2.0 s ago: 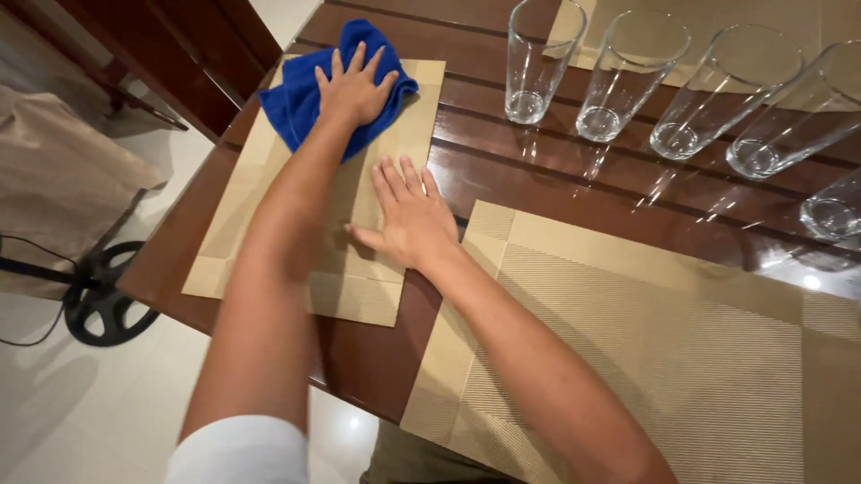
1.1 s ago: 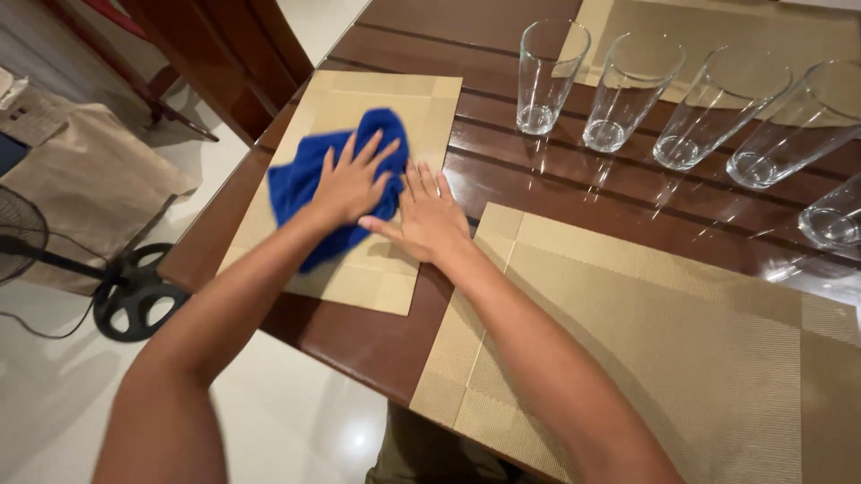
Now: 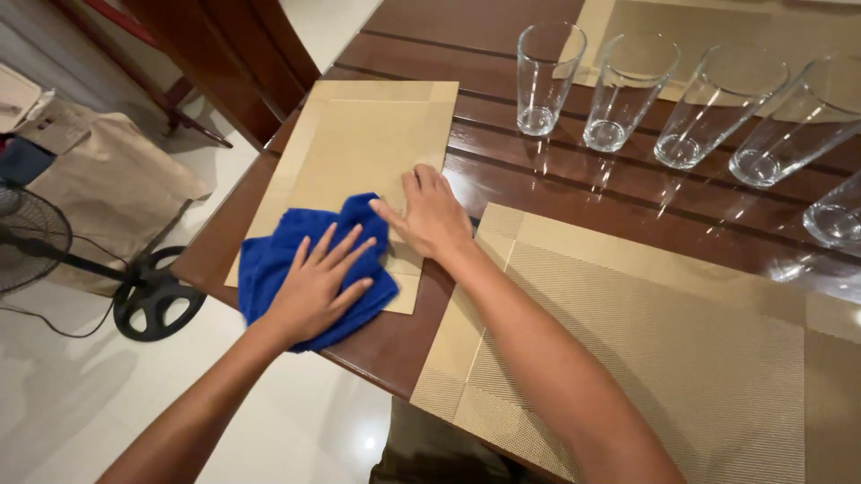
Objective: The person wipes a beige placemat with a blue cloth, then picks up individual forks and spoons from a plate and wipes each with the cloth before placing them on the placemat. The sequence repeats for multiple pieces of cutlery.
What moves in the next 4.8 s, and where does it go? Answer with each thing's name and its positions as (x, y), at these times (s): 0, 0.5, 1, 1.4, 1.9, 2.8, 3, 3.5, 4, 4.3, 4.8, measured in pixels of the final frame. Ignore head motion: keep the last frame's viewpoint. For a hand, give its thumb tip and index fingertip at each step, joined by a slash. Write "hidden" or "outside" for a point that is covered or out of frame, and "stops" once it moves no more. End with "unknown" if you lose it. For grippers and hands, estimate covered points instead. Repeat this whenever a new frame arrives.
blue cloth: (318, 272) (363, 172) (397, 102) (415, 89) (418, 145) (427, 102) (366, 98) (174, 141) (67, 423) (131, 389) (199, 357)
beige placemat: (357, 181) (365, 146) (379, 120) (380, 117) (389, 114) (374, 119) (343, 115) (366, 152) (354, 164) (348, 164) (192, 327)
left hand: (369, 284)/(373, 243) (415, 173)/(426, 135) (448, 85)/(443, 65) (466, 79)/(460, 58) (472, 158)/(472, 121) (471, 119)/(477, 88) (413, 78)/(424, 60) (78, 190)/(123, 116) outside/(39, 383) (55, 449)/(80, 370) (207, 329)/(97, 305)
right hand: (375, 208)/(406, 178) (374, 214)/(403, 169) (367, 253)/(380, 215) (365, 259)/(373, 200) (361, 255)/(377, 204) (359, 249)/(379, 202) (359, 247)/(376, 193) (361, 262)/(369, 241) (360, 267)/(369, 251) (373, 243)/(369, 245) (306, 331)/(278, 329)

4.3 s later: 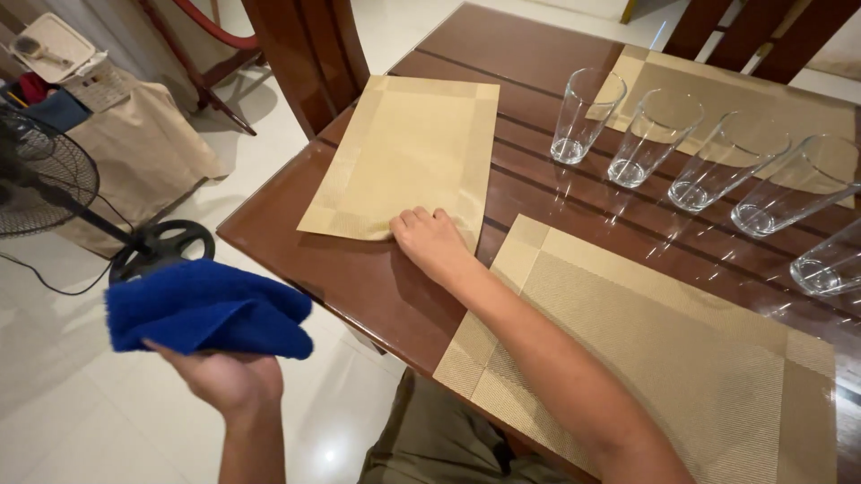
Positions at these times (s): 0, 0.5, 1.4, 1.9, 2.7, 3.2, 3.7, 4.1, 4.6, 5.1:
blue cloth: (209, 312) (273, 294) (346, 140) (393, 189) (423, 161) (446, 98) (365, 230) (379, 171) (397, 117) (363, 241)
beige placemat: (410, 156) (354, 231) (421, 173) (435, 174) stops
left hand: (149, 347)/(166, 289) (283, 271)/(200, 232) (321, 64)/(313, 67) (410, 234)/(401, 207) (453, 175)/(461, 150) (479, 105)/(469, 88) (392, 263)/(389, 227) (418, 181)/(409, 155) (431, 120)/(415, 101) (388, 267)/(394, 230)
right hand: (412, 232)/(407, 233) (399, 269)/(380, 262) (480, 187)/(506, 140) (446, 211)/(463, 185) (425, 236)/(453, 197) (421, 229)/(447, 183) (416, 248)/(441, 203) (414, 245)/(443, 194) (415, 243)/(447, 186) (414, 252)/(443, 195)

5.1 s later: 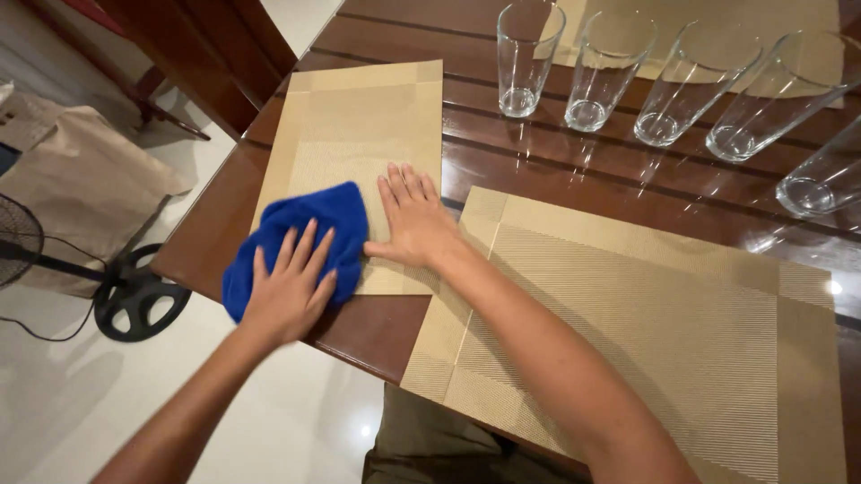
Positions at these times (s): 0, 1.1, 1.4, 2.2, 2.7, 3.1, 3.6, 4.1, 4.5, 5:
blue cloth: (299, 251) (313, 265) (324, 255) (375, 134) (357, 217) (400, 79) (357, 203) (373, 179) (404, 83) (419, 83)
beige placemat: (352, 169) (351, 174) (348, 175) (350, 169) (350, 169) (350, 169) (350, 169) (350, 169) (365, 134) (362, 131)
left hand: (333, 274)/(333, 232) (348, 290)/(352, 253) (361, 281)/(362, 242) (406, 148)/(410, 118) (391, 230)/(396, 203) (437, 74)/(426, 55) (385, 230)/(392, 194) (409, 192)/(408, 172) (435, 82)/(430, 60) (457, 93)/(455, 66)
right hand: (357, 253)/(382, 181) (371, 233)/(388, 171) (406, 194)/(417, 158) (412, 188)/(424, 156) (414, 194)/(426, 157) (418, 183)/(428, 147) (417, 191)/(425, 156) (411, 186)/(426, 151) (381, 213)/(392, 168) (371, 218)/(391, 165)

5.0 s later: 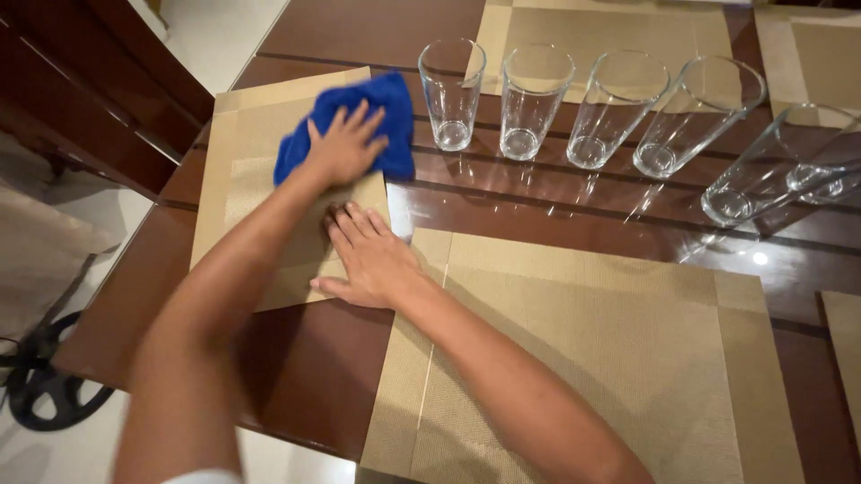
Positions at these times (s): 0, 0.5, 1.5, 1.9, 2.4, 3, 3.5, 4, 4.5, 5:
blue cloth: (348, 129) (355, 126) (245, 275) (252, 160) (247, 105) (229, 307) (254, 133) (250, 120) (272, 217) (258, 157)
beige placemat: (293, 186) (293, 186) (293, 186) (293, 186) (293, 186) (293, 186) (293, 186) (292, 183) (297, 169) (294, 116)
left hand: (388, 137)/(384, 108) (398, 128)/(382, 100) (284, 290)/(278, 249) (290, 152)/(269, 128) (276, 92)/(257, 76) (277, 313)/(268, 270) (288, 118)/(267, 101) (278, 115)/(266, 97) (322, 226)/(311, 189) (299, 171)/(298, 136)
right hand: (311, 281)/(327, 218) (319, 281)/(328, 218) (313, 288)/(325, 222) (315, 287)/(327, 223) (311, 279)/(326, 215) (315, 291)/(323, 225) (314, 285)/(326, 220) (312, 284)/(324, 219) (342, 235)/(339, 210) (326, 258)/(324, 223)

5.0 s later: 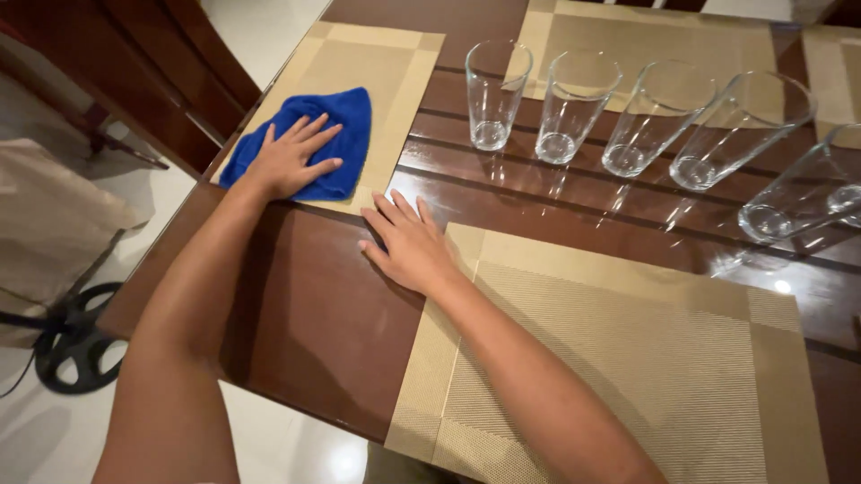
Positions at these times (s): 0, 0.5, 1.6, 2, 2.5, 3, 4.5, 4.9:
blue cloth: (303, 145) (293, 145) (424, 235) (480, 291) (496, 305) (545, 300) (551, 285) (528, 275)
beige placemat: (343, 108) (335, 109) (553, 280) stops
left hand: (341, 161)/(341, 128) (331, 163)/(332, 127) (374, 231)/(410, 174) (461, 270)/(470, 251) (478, 296)/(492, 277) (496, 241)/(543, 228) (553, 252)/(549, 245) (517, 246)/(517, 245)
right hand: (364, 246)/(363, 213) (354, 249)/(353, 218) (501, 70)/(449, 87) (610, 309)/(606, 286) (726, 464)/(752, 410) outside (542, 342)/(533, 373) (566, 327)/(548, 323)

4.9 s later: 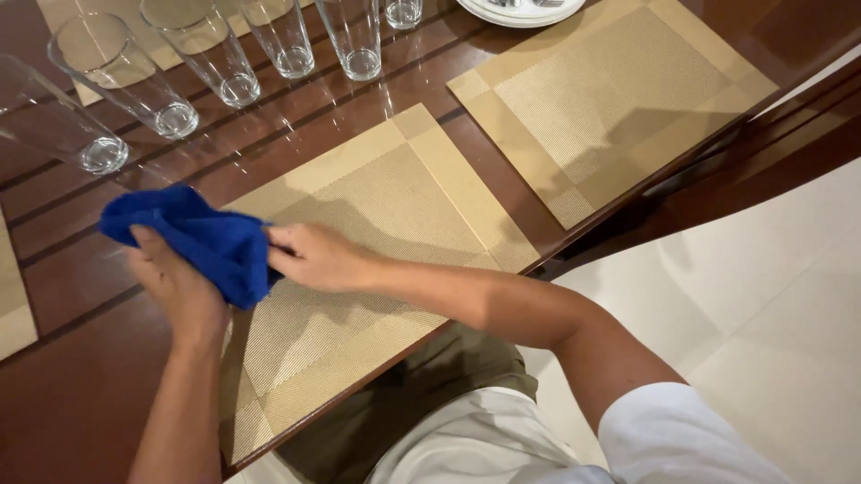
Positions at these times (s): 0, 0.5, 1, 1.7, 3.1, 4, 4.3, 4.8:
blue cloth: (195, 242) (193, 247) (205, 242) (214, 210) (205, 234) (199, 221) (199, 235) (217, 221)
metal spoon: hidden hidden (206, 216) (207, 177) (230, 221) (232, 223) (238, 228) (235, 205)
left hand: (137, 233)/(169, 228) (111, 223)/(137, 203) (159, 229)/(176, 217) (208, 216)/(167, 190) (177, 210)/(158, 193) (200, 204)/(176, 195) (195, 207)/(169, 201) (199, 203)/(199, 201)
right hand: (259, 252)/(255, 260) (255, 245)/(250, 259) (256, 230)/(237, 225) (281, 224)/(257, 217) (262, 232)/(248, 232) (259, 224)/(243, 224) (262, 238)/(250, 230) (261, 227)/(250, 217)

